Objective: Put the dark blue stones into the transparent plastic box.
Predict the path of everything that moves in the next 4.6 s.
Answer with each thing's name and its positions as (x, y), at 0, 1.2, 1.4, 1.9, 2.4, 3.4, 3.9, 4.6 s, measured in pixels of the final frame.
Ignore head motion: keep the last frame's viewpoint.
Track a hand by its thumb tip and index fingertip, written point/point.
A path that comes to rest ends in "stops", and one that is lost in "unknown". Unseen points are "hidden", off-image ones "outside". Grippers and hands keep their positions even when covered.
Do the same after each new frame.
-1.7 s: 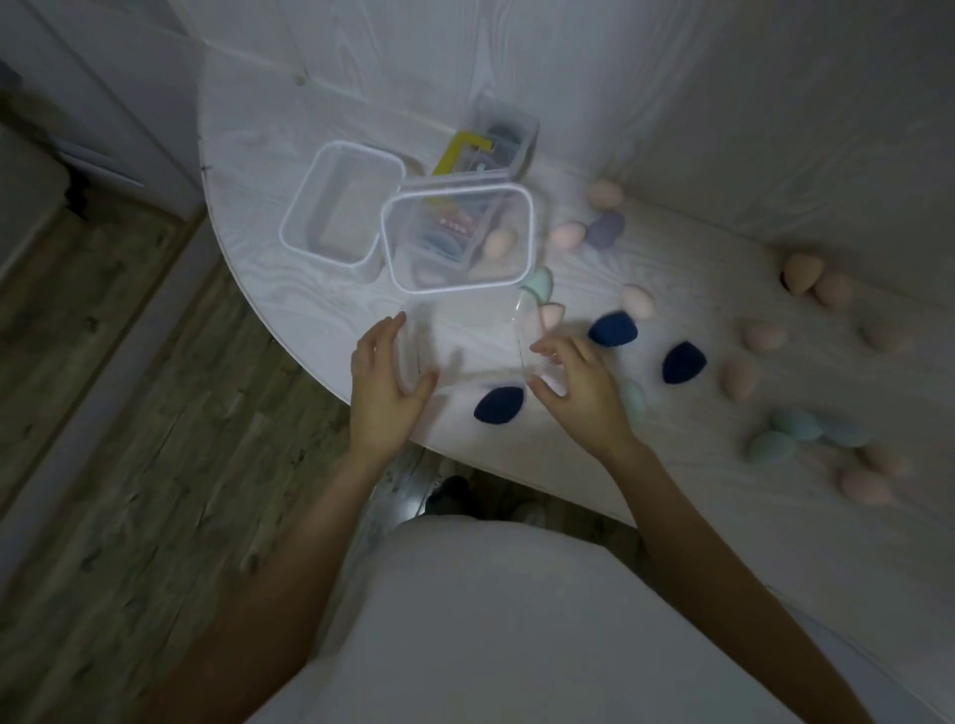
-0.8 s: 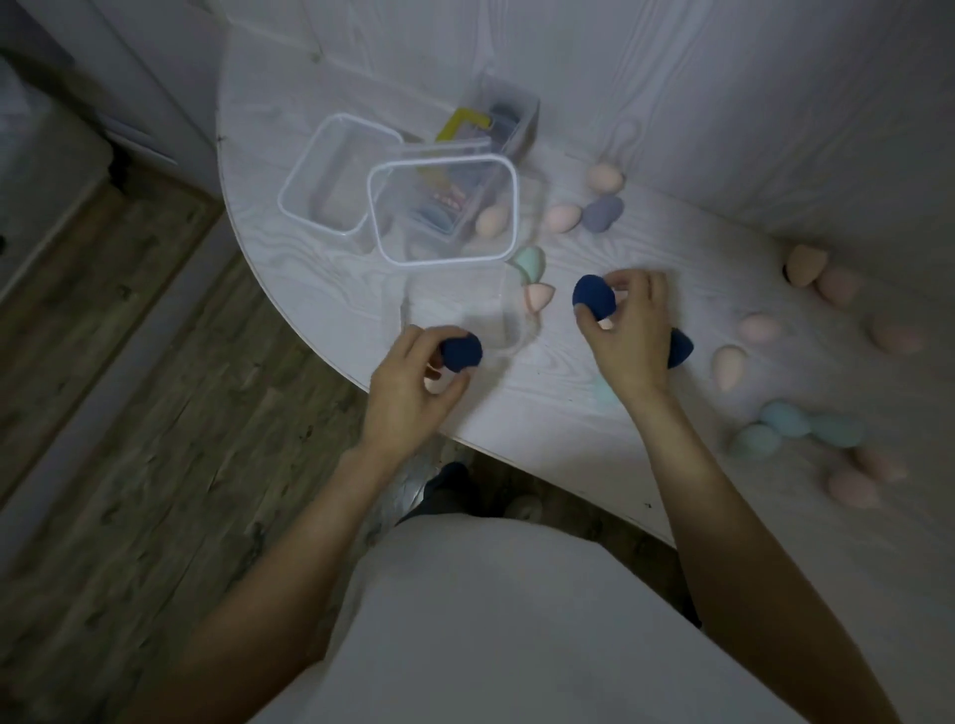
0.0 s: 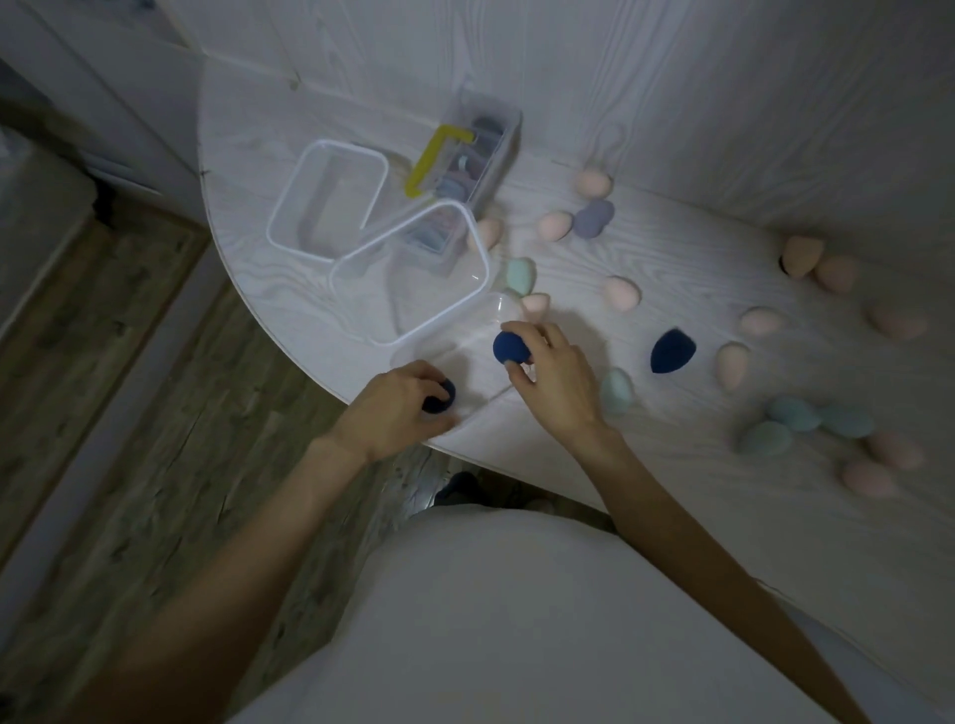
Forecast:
dark blue egg-shaped stone: (512, 348) (503, 364) (478, 367) (462, 388) (468, 383) (470, 383) (478, 381) hidden
dark blue egg-shaped stone: (673, 351) (673, 351) (673, 351) (673, 351) (666, 349) (497, 371) (499, 370) (491, 378)
mint green egg-shaped stone: (616, 390) (616, 390) (616, 390) (616, 390) (616, 390) (616, 390) (576, 353) (508, 372)
left hand: (456, 412)/(448, 392) (446, 417)/(456, 386) (430, 411)/(435, 380) (450, 412)/(454, 371) (468, 404)/(468, 361) (475, 405)/(483, 349) (493, 400)/(486, 358) (492, 395)/(491, 359)
right hand: (510, 360)/(506, 323) (494, 371)/(517, 357) (467, 364)/(496, 347) (465, 366)/(470, 343) (668, 377)/(648, 349) (509, 344)/(516, 349) (572, 358)/(585, 342) (506, 356)/(525, 361)

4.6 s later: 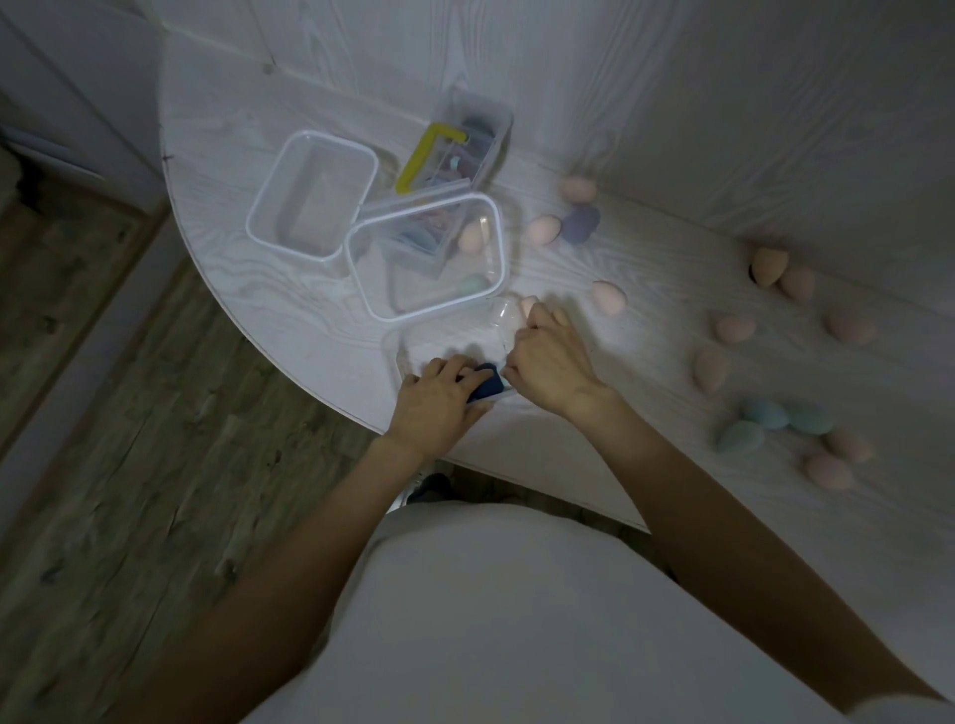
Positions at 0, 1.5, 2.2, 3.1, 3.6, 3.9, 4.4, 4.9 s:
clear plastic box with hinged white-rimmed lid: (449, 334) (561, 366) (557, 362) (562, 368) (558, 376) (556, 368) (578, 376) (597, 375)
dark blue egg-shaped stone: (486, 382) (558, 409) stops
mint green egg-shaped stone: (506, 376) (566, 403) stops
mint green egg-shaped stone: (740, 437) (624, 383) (542, 371) stops
mint green egg-shaped stone: (766, 413) (766, 413) (766, 413) (610, 369) (563, 391) (569, 394) (577, 402) (598, 403)
mint green egg-shaped stone: (809, 418) (809, 418) (809, 418) (809, 418) (809, 418) (809, 418) (809, 418) (745, 400)
left hand: (489, 399)/(486, 362) (571, 435)/(588, 402) (572, 443)/(584, 379) (593, 447)/(588, 391) (547, 445)/(546, 386) (548, 443)/(562, 370) (565, 441)/(577, 387) (586, 447)/(585, 397)
right hand: (502, 359)/(519, 365) (658, 411)/(655, 389) (638, 389)/(630, 369) (614, 384)/(615, 352) (575, 396)/(552, 379) (590, 397)/(573, 375) (738, 430)/(724, 405) (736, 409)/(746, 383)

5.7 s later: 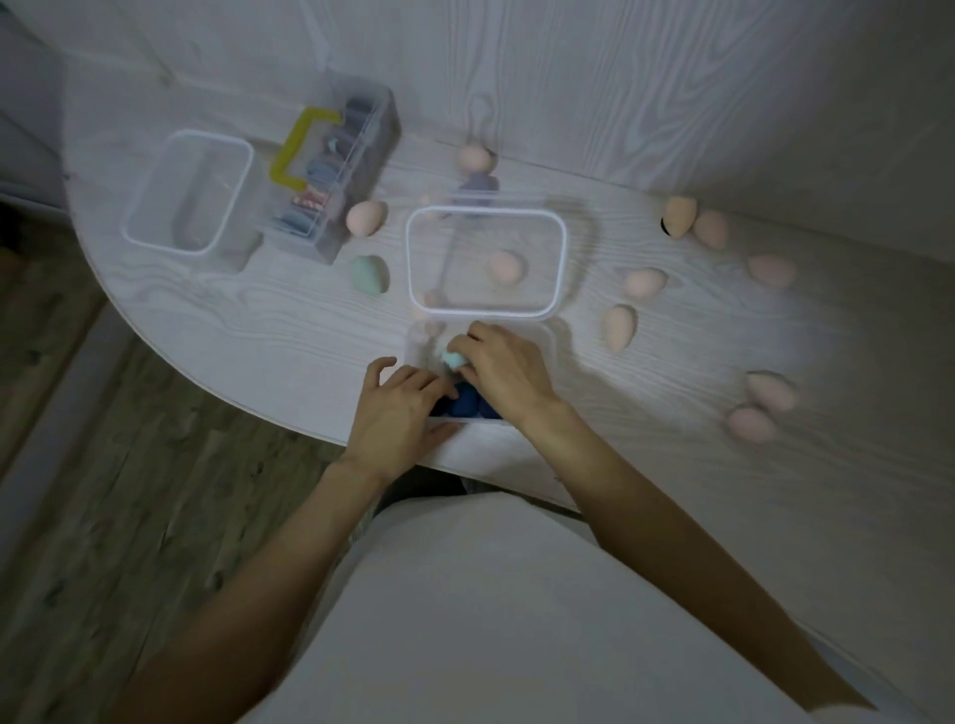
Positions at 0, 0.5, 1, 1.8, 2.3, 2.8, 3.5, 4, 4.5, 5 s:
clear plastic box with hinged white-rimmed lid: (477, 346) (478, 343) (481, 339) (446, 332) (425, 308) (432, 315) (422, 330) (376, 367) (329, 348) (329, 327)
dark blue egg-shaped stone: hidden hidden hidden hidden hidden hidden hidden (342, 434) (295, 410) (294, 380)
mint green egg-shaped stone: (486, 367) (485, 363) (484, 366) (301, 348) stops
mint green egg-shaped stone: (369, 275) (369, 275) (369, 275) (369, 275) (369, 275) (369, 275) (369, 275) (369, 275) (377, 261) (390, 242)
lavender gourd-shaped stone: (476, 193) (476, 193) (476, 193) (472, 186) (469, 182) (475, 232) (423, 326) (281, 315) stops
left hand: (449, 428)/(444, 400) (466, 420)/(464, 346) (467, 422)/(471, 364) (456, 408)/(445, 351) (440, 381)/(421, 325) (451, 384)/(431, 336) (442, 399)/(423, 354) (400, 436)/(375, 385) (359, 413)/(328, 368) (358, 385)/(330, 343)
right hand: (461, 357)/(455, 347) (499, 366)/(482, 339) (501, 370)/(485, 347) (522, 324)/(512, 298) (488, 200)/(469, 164) (475, 262)/(493, 236) (445, 325)/(446, 318) (430, 300)/(435, 299) (368, 289)/(352, 277) (399, 251)/(380, 232)

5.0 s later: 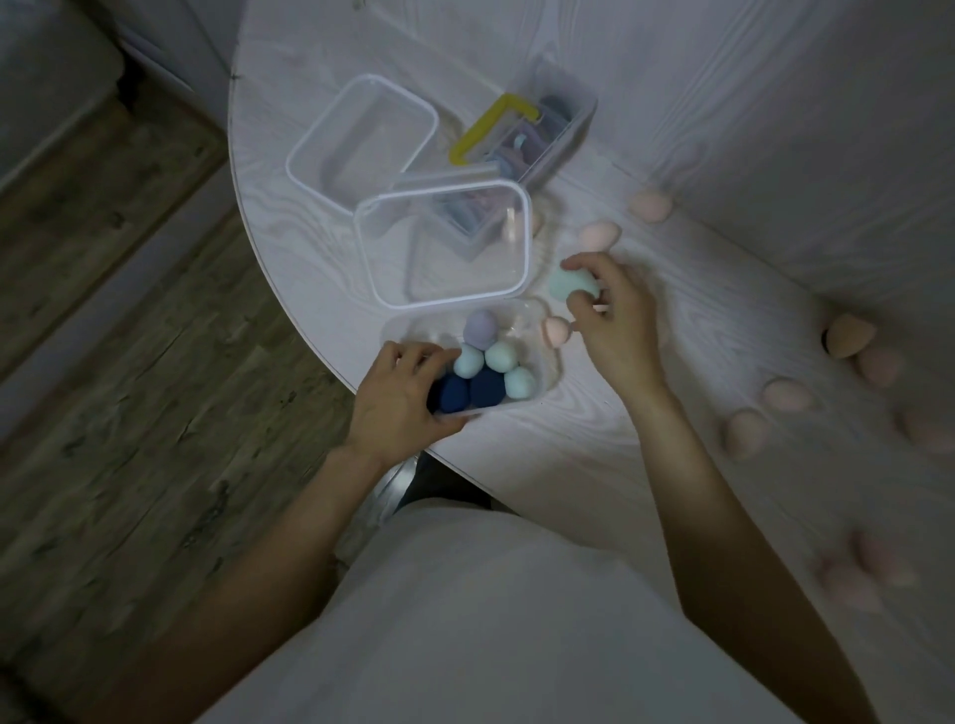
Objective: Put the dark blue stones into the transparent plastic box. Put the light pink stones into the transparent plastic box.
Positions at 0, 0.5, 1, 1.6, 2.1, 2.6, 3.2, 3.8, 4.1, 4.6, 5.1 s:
clear plastic box with hinged white-rimmed lid: (464, 337) (463, 346) (465, 348) (478, 361) (475, 363) (467, 366) (453, 371) (382, 295) (377, 301) stops
clear plastic box with hinged white-rimmed lid: (363, 148) (363, 148) (363, 148) (363, 148) (363, 148) (363, 148) (363, 148) (363, 148) (362, 143) (422, 215) (411, 282)
dark blue egg-shaped stone: (434, 399) hidden hidden (328, 317) stops
mint green egg-shaped stone: (573, 284) (456, 348) (448, 345) (367, 265) stops
left hand: (476, 409)/(456, 352) (480, 415)/(455, 368) (474, 425)/(458, 379) (409, 319)/(413, 300) (388, 268)/(419, 298) (442, 385)/(418, 319) (419, 387)/(394, 328) (309, 206)/(262, 191) (331, 181)/(305, 175) (338, 220)/(339, 183) (350, 318)/(355, 336)
right hand: (574, 293)/(562, 266) (476, 369)/(454, 341) (486, 380)/(480, 372) (621, 258)/(616, 242) (540, 320)/(549, 335) (476, 431)/(493, 359) (520, 388)/(530, 362) (453, 277)/(463, 243) (394, 288)/(428, 202) (503, 247)/(521, 218) (475, 319)/(501, 314)

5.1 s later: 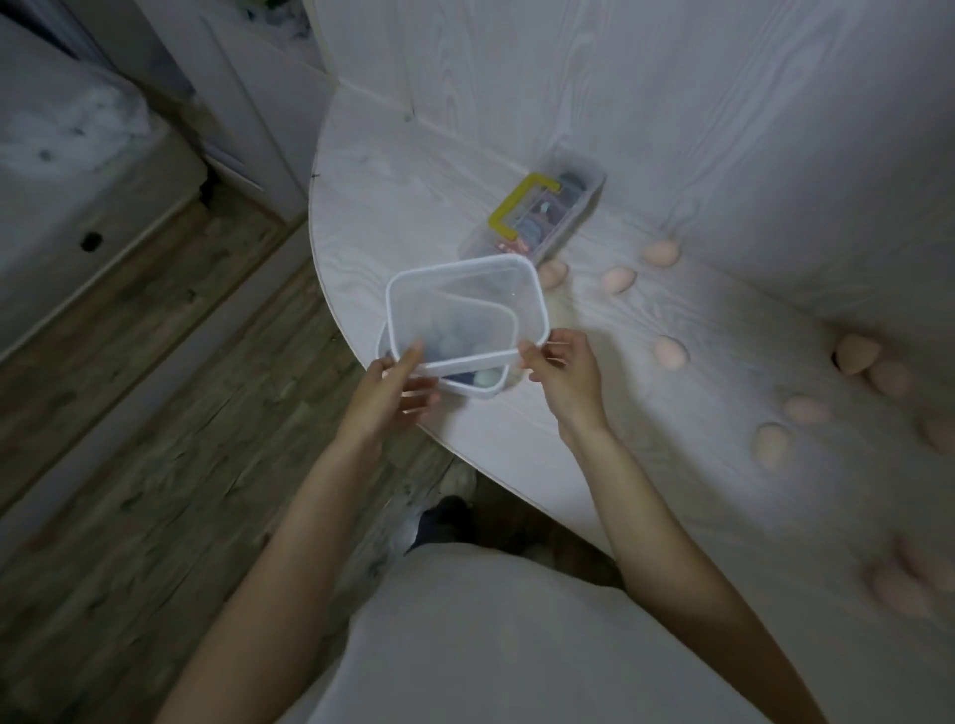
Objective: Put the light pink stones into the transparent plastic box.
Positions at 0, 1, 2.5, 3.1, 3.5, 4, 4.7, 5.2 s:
clear plastic box with hinged white-rimmed lid: (467, 316) (469, 315) (539, 386) (556, 364) (556, 364) (559, 358) (543, 367) (519, 362)
light pink egg-shaped stone: (588, 367) (588, 367) (612, 350) (536, 421) (528, 421) (532, 426) (537, 432) hidden
light pink egg-shaped stone: (616, 279) (616, 279) (616, 279) (616, 279) (616, 279) (616, 279) (565, 389) (535, 407)
left hand: (421, 344)/(420, 363) (403, 330)/(406, 317) (477, 414)/(465, 418) (508, 401)/(490, 399) (507, 404)/(484, 397) (598, 373)/(581, 336) (551, 441)/(534, 426) (542, 428)/(518, 403)
right hand: (521, 343)/(542, 339) (526, 311)/(534, 287) (617, 357)/(620, 339) (542, 410)/(519, 405) (535, 416)/(521, 405) (657, 300)/(645, 279) (575, 396)/(557, 370) (553, 364)/(547, 353)

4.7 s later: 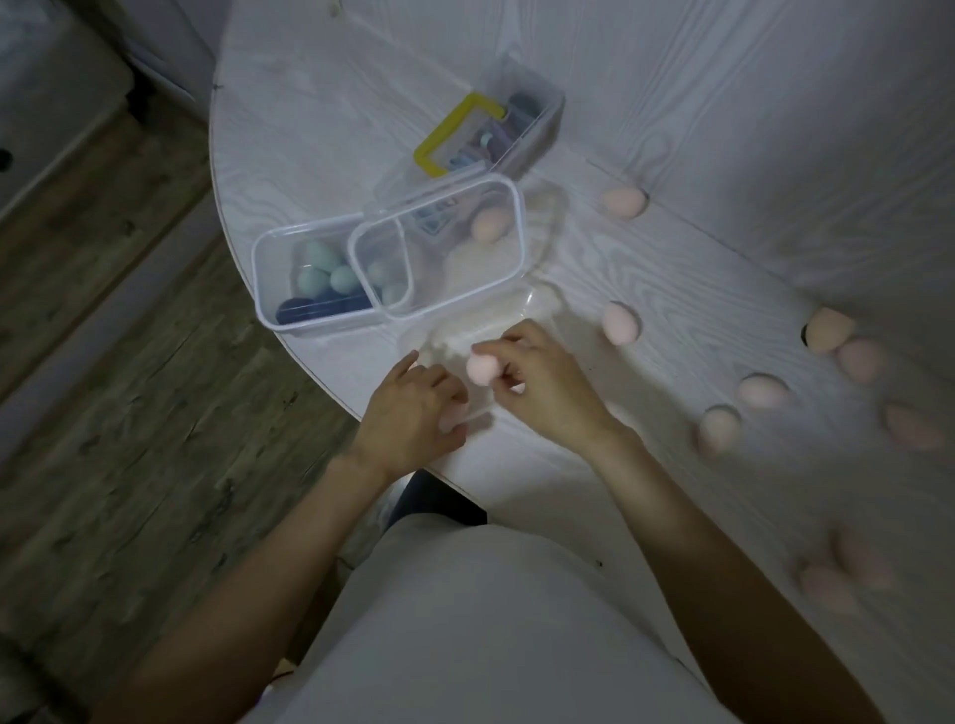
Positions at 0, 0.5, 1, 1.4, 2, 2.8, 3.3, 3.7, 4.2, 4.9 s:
clear plastic box with hinged white-rimmed lid: (475, 334) (448, 329) (443, 308) (459, 319) (489, 321) (486, 324) (482, 324) (480, 303) (479, 297) (499, 315)
light pink egg-shaped stone: (483, 367) (453, 385) (439, 361) (461, 375) hidden hidden hidden hidden hidden hidden
light pink egg-shaped stone: (491, 222) (491, 222) (491, 222) (512, 293) (505, 374) (509, 377) (507, 374) (501, 353) (502, 340) (512, 371)
light pink egg-shaped stone: (619, 322) (619, 322) (619, 322) (619, 322) (619, 322) (577, 304) (530, 371) (532, 342) stops
light pink egg-shaped stone: (624, 202) (624, 202) (624, 202) (624, 202) (624, 202) (624, 202) (624, 202) (624, 202) (622, 212) (541, 341)
left hand: (465, 426)/(453, 405) (454, 412)/(438, 378) (429, 389)/(422, 357) (448, 404)/(450, 372) (492, 404)/(494, 352) (497, 401)/(510, 360) (492, 392)/(500, 359) (474, 380)/(494, 342) (477, 368)/(497, 329) (492, 389)/(515, 354)
right hand: (493, 377)/(475, 345) (468, 340)/(466, 325) (490, 241)/(498, 202) (511, 319)/(510, 286) (500, 360)/(521, 359) (577, 316)/(581, 285) (524, 363)/(528, 362) (578, 283)/(564, 275) (622, 224)/(623, 188) (553, 353)/(545, 340)

